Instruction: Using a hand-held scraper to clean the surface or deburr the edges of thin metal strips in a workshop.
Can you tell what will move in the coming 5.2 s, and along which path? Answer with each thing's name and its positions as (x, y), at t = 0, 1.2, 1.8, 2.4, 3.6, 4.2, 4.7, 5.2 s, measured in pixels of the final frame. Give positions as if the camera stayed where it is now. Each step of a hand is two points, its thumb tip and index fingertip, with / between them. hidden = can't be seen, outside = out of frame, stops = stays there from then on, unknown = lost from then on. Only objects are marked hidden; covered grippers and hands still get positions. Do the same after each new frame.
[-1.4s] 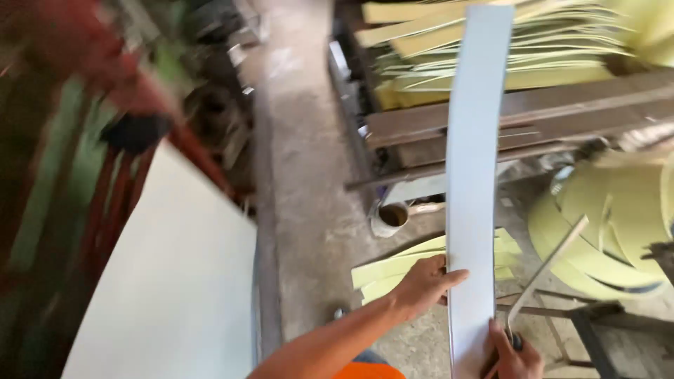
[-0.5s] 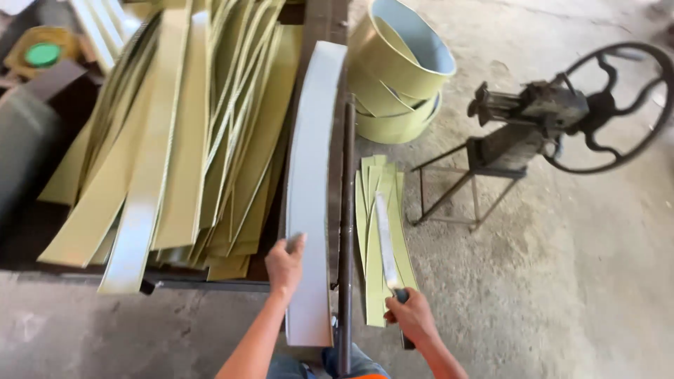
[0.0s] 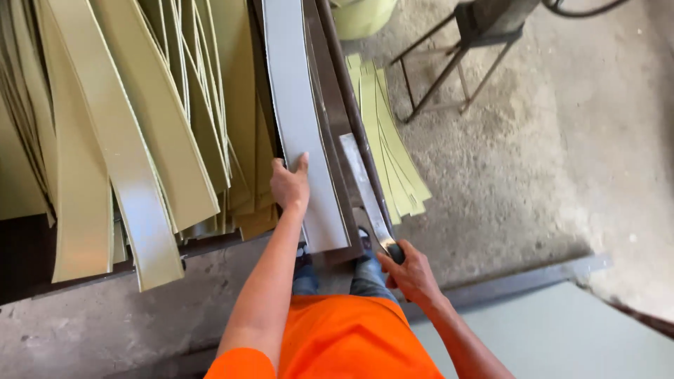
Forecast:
curved gray metal strip: (296, 105) (296, 133) (296, 134) (294, 131) (292, 141) (297, 144) (299, 170) (301, 171)
flat metal scraper with dark handle: (368, 198) (358, 243) (368, 215) (352, 236) (372, 199) (367, 210) (393, 181) (366, 209)
left hand: (306, 158)/(283, 165) (314, 182)/(301, 190) (314, 181)/(302, 192) (311, 182)/(301, 189) (313, 200)/(302, 201) (319, 213)/(311, 210) (312, 196)/(298, 191) (312, 200)/(298, 196)
right hand: (380, 258)/(390, 261) (371, 292)/(381, 297) (366, 287)/(379, 291) (363, 288)/(377, 296) (354, 266)/(367, 273) (364, 273)/(376, 278) (369, 251)/(375, 262) (358, 265)/(368, 271)

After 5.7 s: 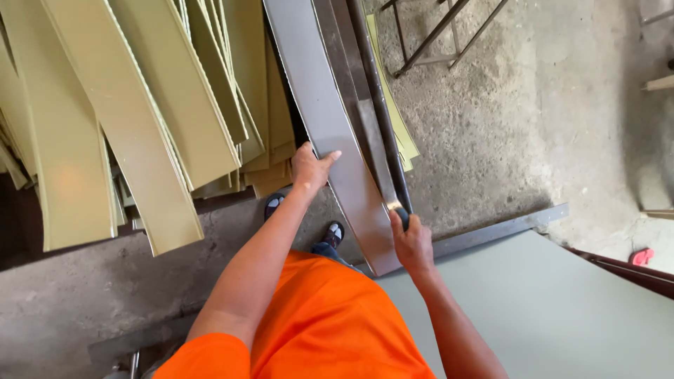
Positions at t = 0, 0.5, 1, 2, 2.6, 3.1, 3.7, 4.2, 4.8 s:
curved gray metal strip: (324, 116) (329, 130) (332, 126) (344, 155) (347, 165) (350, 186) (353, 196) (355, 202) (368, 203)
flat metal scraper with dark handle: (380, 163) (451, 117) (386, 142) (465, 122) (386, 145) (363, 173) (455, 113) (363, 151) (406, 134)
left hand: (339, 156)/(324, 152) (328, 135)/(314, 132) (331, 138)/(316, 138) (335, 134)/(320, 135) (335, 136)/(320, 134) (339, 161)/(327, 155) (327, 125)/(315, 124) (329, 124)/(317, 122) (342, 128)/(322, 70)
right hand: (392, 215)/(405, 228) (416, 204)/(417, 215) (385, 202)/(397, 210) (427, 203)/(425, 215) (394, 202)/(405, 215) (382, 229)/(396, 239) (405, 207)/(407, 212) (384, 200)/(395, 209) (414, 192)/(412, 212)

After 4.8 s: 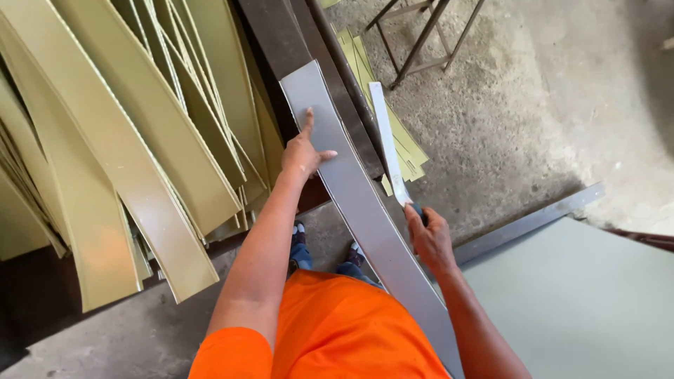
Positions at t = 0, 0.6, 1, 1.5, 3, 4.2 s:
curved gray metal strip: (371, 223) (381, 231) (382, 230) (379, 221) (359, 211) (363, 219)
flat metal scraper with dark handle: (391, 153) (380, 167) (381, 163) (413, 175) (341, 122) (366, 135)
left hand: (334, 156)/(306, 107) (339, 161)/(330, 99) (339, 164)/(326, 103) (340, 163)/(327, 103) (327, 155)/(300, 84) (330, 163)/(303, 92)
right hand: (409, 207)/(412, 227) (410, 198)/(419, 222) (413, 192)/(420, 214) (406, 226)/(424, 236) (361, 172)/(376, 181) (380, 193)/(393, 206)

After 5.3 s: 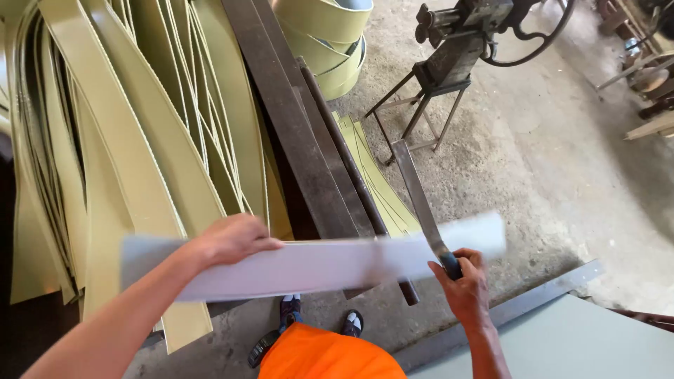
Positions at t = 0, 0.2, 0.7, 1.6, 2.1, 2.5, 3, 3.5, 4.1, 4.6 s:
curved gray metal strip: (311, 266) (301, 210) (301, 154) (315, 170) (316, 170) (317, 168) (317, 168) (315, 170) (315, 172) (321, 183)
flat metal scraper with dark handle: (421, 211) (407, 219) (391, 265) (396, 290) (426, 281) (418, 256) (388, 271) (399, 241) (389, 271) (438, 248)
left hand: (280, 249)/(265, 252) (266, 245)/(250, 255) (319, 196)/(295, 195) (353, 224)/(347, 206) (352, 223)/(346, 203) (351, 221)/(347, 201) (353, 220)/(347, 201) (349, 222)/(339, 202) (348, 221)/(338, 201) (352, 230)/(342, 211)
right hand: (431, 267)/(446, 266) (417, 275)/(429, 274) (410, 322)/(421, 319) (420, 328)/(422, 341) (438, 317)/(441, 340) (424, 299)/(423, 314) (413, 294)/(419, 312) (413, 273)/(415, 290) (409, 307)/(413, 318) (441, 283)/(441, 299)

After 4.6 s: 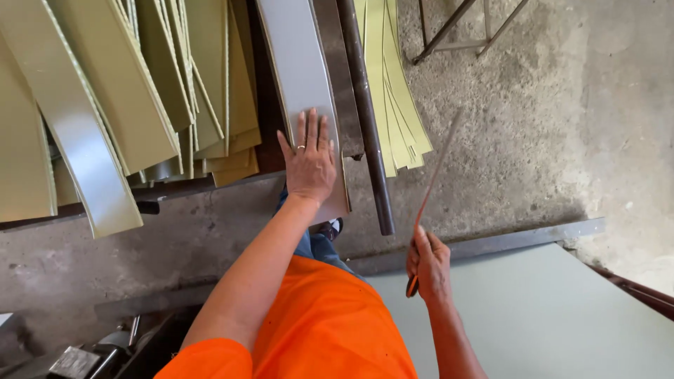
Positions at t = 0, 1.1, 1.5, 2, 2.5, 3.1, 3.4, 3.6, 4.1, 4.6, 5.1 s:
curved gray metal strip: (300, 72) (299, 73) (301, 69) (299, 66) (300, 63) (302, 65) (306, 85) (303, 77) (303, 84) (305, 79) (302, 70)
flat metal scraper with dark handle: (430, 189) (417, 170) (385, 197) (402, 188) (386, 182) (372, 164) (405, 170) (426, 170) (378, 202) (397, 156) (424, 130)
left hand: (330, 145)/(323, 117) (333, 148)/(323, 121) (333, 148)/(325, 120) (327, 127)/(322, 97) (326, 125)/(320, 96) (328, 128)/(323, 99) (328, 136)/(321, 109) (327, 115)/(323, 87) (328, 123)/(324, 94) (328, 126)/(324, 96) (316, 98)/(312, 70)
right hand: (418, 230)/(413, 247) (392, 216)/(390, 239) (385, 207)/(388, 230) (391, 224)/(391, 247) (396, 200)/(393, 223) (374, 203)/(378, 223) (407, 221)/(408, 229) (422, 212)/(412, 230) (378, 220)/(380, 243) (396, 187)/(395, 215) (415, 174)/(410, 201)

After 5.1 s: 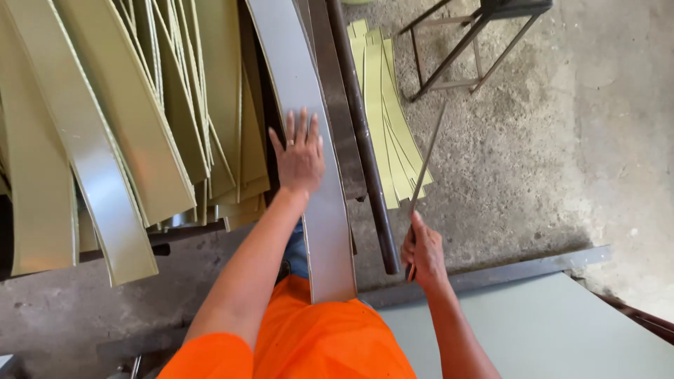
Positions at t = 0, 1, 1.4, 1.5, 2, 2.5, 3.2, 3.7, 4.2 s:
curved gray metal strip: (307, 121) (312, 136) (303, 116) (306, 126) (320, 219) (326, 207) (316, 201) (317, 202) (322, 205)
flat metal scraper with dark handle: (423, 174) (353, 173) (378, 198) (388, 212) (389, 334) (411, 288) (370, 260) (355, 248) (365, 239)
left hand: (321, 146)/(317, 121) (320, 139)/(314, 114) (326, 151)/(318, 126) (329, 178)/(321, 150) (332, 193)/(329, 164) (337, 189)/(337, 159) (335, 192)/(332, 164) (336, 188)/(334, 161) (328, 162)/(325, 134)
right hand: (417, 215)/(413, 241) (356, 207)/(368, 227) (353, 243)/(368, 260) (360, 263)/(374, 278) outside (404, 346)/(402, 362) (375, 306)/(379, 331) (378, 289)/(380, 310) (387, 274)/(391, 291)

